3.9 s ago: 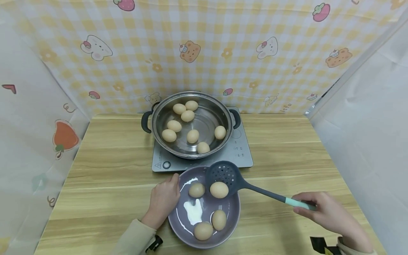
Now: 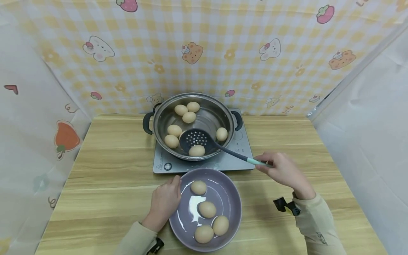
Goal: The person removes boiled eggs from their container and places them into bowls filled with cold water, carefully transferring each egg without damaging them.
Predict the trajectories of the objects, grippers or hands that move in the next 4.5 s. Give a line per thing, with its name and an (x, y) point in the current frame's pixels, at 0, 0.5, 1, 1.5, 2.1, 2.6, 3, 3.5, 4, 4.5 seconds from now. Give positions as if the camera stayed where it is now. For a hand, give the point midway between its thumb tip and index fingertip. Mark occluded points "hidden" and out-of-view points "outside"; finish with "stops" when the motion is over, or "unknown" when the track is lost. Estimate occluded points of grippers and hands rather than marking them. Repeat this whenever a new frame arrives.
dark slotted spoon with mint handle band: (219, 147) (218, 150) (225, 151) (235, 159) (247, 179) (249, 189) (248, 190) (245, 193) (246, 187) (239, 156)
light brown egg: (197, 151) (192, 149) (198, 145) (209, 154) (219, 178) (223, 191) (222, 195) (216, 203) stops
right hand: (253, 166) (250, 169) (258, 170) (275, 183) (293, 208) (296, 217) (294, 216) (290, 216) (291, 212) (278, 185)

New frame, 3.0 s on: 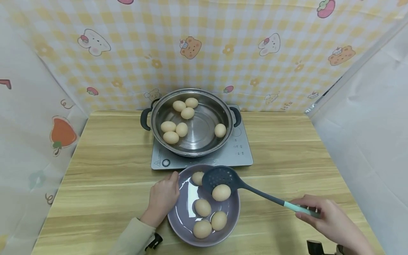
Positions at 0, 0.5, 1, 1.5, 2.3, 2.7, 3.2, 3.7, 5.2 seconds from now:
dark slotted spoon with mint handle band: (246, 187) (243, 190) (244, 183) (238, 153) (202, 136) (199, 139) (199, 144) (201, 148) (228, 159)
light brown egg: (221, 193) (207, 192) stops
light brown egg: (171, 137) (171, 137) (171, 137) (171, 137) (171, 137) (172, 142) (175, 144) (180, 142) (208, 154)
right hand: (292, 212) (288, 212) (289, 209) (276, 182) (233, 163) (229, 164) (228, 168) (231, 170) (266, 189)

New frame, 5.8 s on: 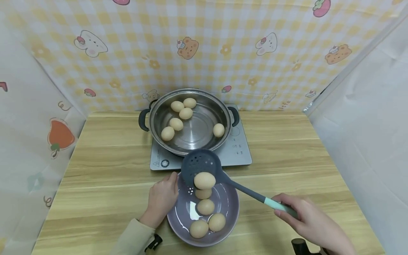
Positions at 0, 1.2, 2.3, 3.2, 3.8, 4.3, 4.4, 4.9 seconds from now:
dark slotted spoon with mint handle band: (229, 182) (225, 193) (219, 154) (200, 127) (195, 141) (201, 145) stops
light brown egg: (205, 181) (202, 204) (183, 190) stops
light brown egg: (168, 133) (168, 133) (168, 133) (168, 133) (171, 143) (177, 146) (178, 147) (182, 144)
right hand: (270, 211) (267, 216) (260, 182) (229, 153) (226, 163) (231, 169) stops

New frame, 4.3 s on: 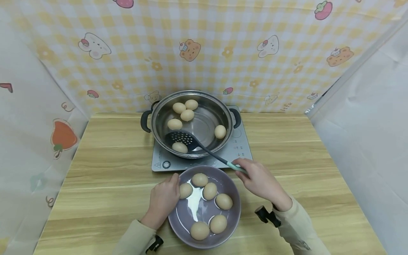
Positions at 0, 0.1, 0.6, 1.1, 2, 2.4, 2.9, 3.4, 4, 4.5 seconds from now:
dark slotted spoon with mint handle band: (203, 147) (203, 147) (203, 149) (208, 150) (222, 159) (229, 166) (235, 179) (236, 190) (234, 199) (233, 198)
light brown egg: (180, 147) (180, 148) (184, 146) (190, 143) (207, 150) (210, 162) (212, 179) (212, 192) (212, 208) (208, 201)
right hand: (232, 170) (233, 170) (232, 169) (240, 167) (262, 178) (273, 188) (278, 200) (278, 207) (276, 215) (275, 213)

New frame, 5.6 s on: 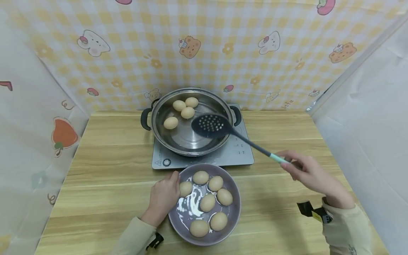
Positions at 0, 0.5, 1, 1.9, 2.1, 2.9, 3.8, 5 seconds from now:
dark slotted spoon with mint handle band: (236, 134) (237, 120) (235, 130) (217, 144) (215, 144) (212, 146) (220, 150) (240, 192)
light brown egg: (220, 130) (220, 130) (219, 133) (194, 147) (191, 146) (186, 140) (199, 148) (216, 198)
right hand: (277, 162) (267, 141) (265, 147) (249, 161) (246, 161) (245, 162) (258, 168) (287, 210)

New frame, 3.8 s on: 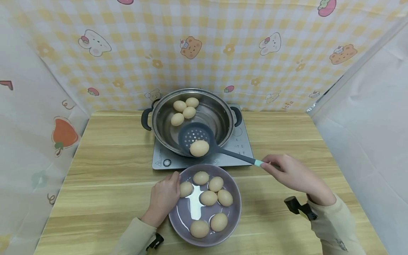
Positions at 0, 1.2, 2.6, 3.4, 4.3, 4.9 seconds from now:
dark slotted spoon with mint handle band: (221, 150) (241, 192) (243, 187) (229, 127) (207, 134) (203, 145)
light brown egg: (200, 148) (217, 198) (203, 210) stops
light brown egg: (177, 119) (177, 119) (177, 119) (177, 119) (177, 119) (183, 147)
right hand: (259, 169) (288, 211) (291, 206) (256, 157) (237, 161) (235, 168)

